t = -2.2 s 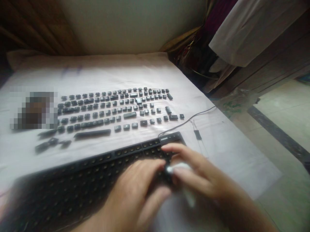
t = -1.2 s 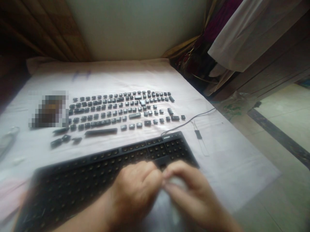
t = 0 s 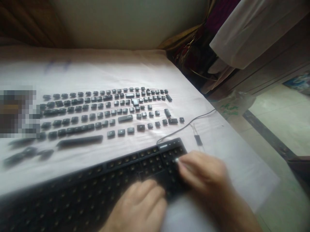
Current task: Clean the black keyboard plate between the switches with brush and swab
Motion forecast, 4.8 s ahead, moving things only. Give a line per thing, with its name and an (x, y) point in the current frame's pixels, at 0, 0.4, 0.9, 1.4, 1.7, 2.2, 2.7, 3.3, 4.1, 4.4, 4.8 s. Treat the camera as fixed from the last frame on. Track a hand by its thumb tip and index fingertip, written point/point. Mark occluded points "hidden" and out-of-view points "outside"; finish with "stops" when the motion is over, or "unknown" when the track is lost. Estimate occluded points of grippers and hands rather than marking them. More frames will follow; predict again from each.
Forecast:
white cleaning wipe: (178, 160) (174, 161) (174, 160) (174, 160) (173, 160) (182, 167) (177, 169) (177, 169) (182, 207) (178, 215) (176, 212)
left hand: (160, 204)/(164, 204) (160, 204)/(164, 204) (159, 201)/(164, 204) (158, 203)/(164, 203) (159, 203)/(164, 204) (161, 202)/(165, 203) (161, 205)/(164, 204) (161, 207)/(164, 206) (168, 216)/(162, 195) (158, 205)/(157, 212) (157, 208)/(153, 220)
right hand: (182, 162)/(180, 166) (179, 163)/(177, 169) (178, 162)/(175, 166) (178, 162)/(175, 166) (178, 162)/(174, 166) (188, 169)/(184, 172) (182, 172)/(178, 174) (181, 171)/(178, 176) (173, 198)/(171, 207) (168, 203)/(165, 215) (168, 212)/(163, 201)

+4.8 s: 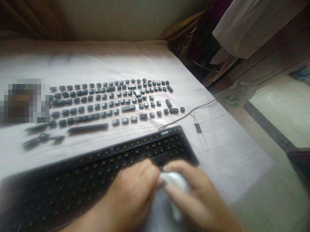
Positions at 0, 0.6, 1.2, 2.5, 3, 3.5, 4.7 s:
white cleaning wipe: (175, 182) (188, 178) (171, 210) (186, 215) (172, 197) (157, 209) outside
left hand: (159, 179)/(156, 189) (155, 178)/(158, 167) (156, 208)/(158, 204) (202, 231)/(187, 194) (157, 194)/(146, 174) (142, 207)/(138, 181) outside/(168, 213)
right hand: (169, 183)/(164, 174) (196, 181)/(191, 173) (187, 199)/(177, 201) (191, 203)/(185, 201) (194, 202)/(190, 189) (181, 213)/(173, 205) (184, 222)/(173, 191)

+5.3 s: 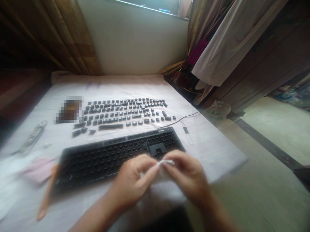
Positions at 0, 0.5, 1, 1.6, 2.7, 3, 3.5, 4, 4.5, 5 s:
white cleaning wipe: (162, 168) (163, 173) (162, 168) (159, 168) (151, 159) (153, 161) (156, 167) (154, 163) (176, 142) (179, 133)
left hand: (159, 167)/(161, 175) (162, 168)/(163, 169) (156, 164)/(160, 165) (157, 164)/(157, 168) (153, 154)/(148, 159) (154, 154)/(150, 160) (157, 170)/(156, 168) (159, 160)/(154, 164) (167, 143)/(164, 145) (166, 155)/(169, 149)
right hand: (163, 162)/(164, 163) (163, 170)/(155, 159) (167, 164)/(159, 161) (160, 162)/(159, 166) (154, 168)/(150, 159) (162, 163)/(156, 160) (161, 164)/(161, 166) (164, 168)/(158, 161) (179, 142)/(176, 141) (177, 132)/(174, 132)

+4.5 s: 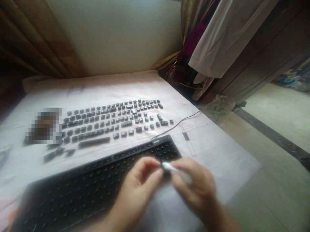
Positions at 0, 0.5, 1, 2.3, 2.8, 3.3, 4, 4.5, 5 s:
white cleaning wipe: (173, 169) (178, 145) (173, 145) (145, 209) (131, 222) (126, 229) (114, 230) (116, 206) (120, 207)
left hand: (161, 171)/(158, 169) (164, 176)/(167, 167) (160, 177)/(165, 168) (131, 223)/(129, 196) (115, 228)/(115, 196) outside/(125, 226) outside/(120, 215) (77, 199)/(80, 186) outside/(114, 216)
right hand: (177, 169)/(173, 169) (175, 143)/(172, 145) (171, 143)/(169, 145) (145, 185)/(146, 179) (136, 221)/(136, 192) outside/(133, 195) outside/(117, 193) (152, 189)/(145, 175) (147, 223)/(143, 230)

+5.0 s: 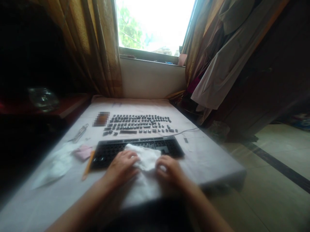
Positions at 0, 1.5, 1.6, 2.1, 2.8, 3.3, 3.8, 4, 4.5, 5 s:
white cleaning wipe: (144, 158) (146, 161) (147, 160) (142, 160) (134, 157) (134, 157) (132, 156) (132, 157) (134, 135) (140, 153)
left hand: (138, 171)/(140, 163) (142, 161)/(139, 161) (142, 162)/(139, 161) (143, 148)/(139, 150) (125, 136)/(123, 133) (119, 159)/(117, 159) (119, 159)/(118, 162) (118, 157)/(117, 160) (112, 134)/(117, 132) (129, 172)/(134, 158)
right hand: (158, 169)/(156, 171) (154, 165)/(153, 164) (154, 165)/(154, 164) (151, 150)/(150, 154) (155, 155)/(155, 161) (145, 146)/(142, 142) (143, 148)/(142, 145) (143, 145)/(143, 145) (153, 131)/(148, 131) (150, 162)/(147, 157)

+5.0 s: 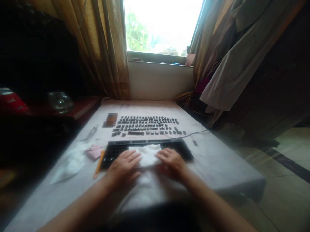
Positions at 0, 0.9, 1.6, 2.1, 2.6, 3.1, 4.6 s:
white cleaning wipe: (148, 155) (148, 156) (151, 163) (150, 164) (148, 163) (153, 164) (152, 163)
left hand: (138, 173)/(142, 160) (151, 145)/(155, 146) (150, 149)/(149, 146) (146, 147)/(148, 149) (149, 151)/(148, 153) (150, 155)/(149, 158) (152, 157)/(152, 159)
right hand: (158, 164)/(155, 159) (151, 151)/(146, 146) (155, 149)/(154, 154) (154, 152)/(153, 156) (151, 159)/(152, 153) (158, 148)/(159, 151) (155, 154)/(153, 153)

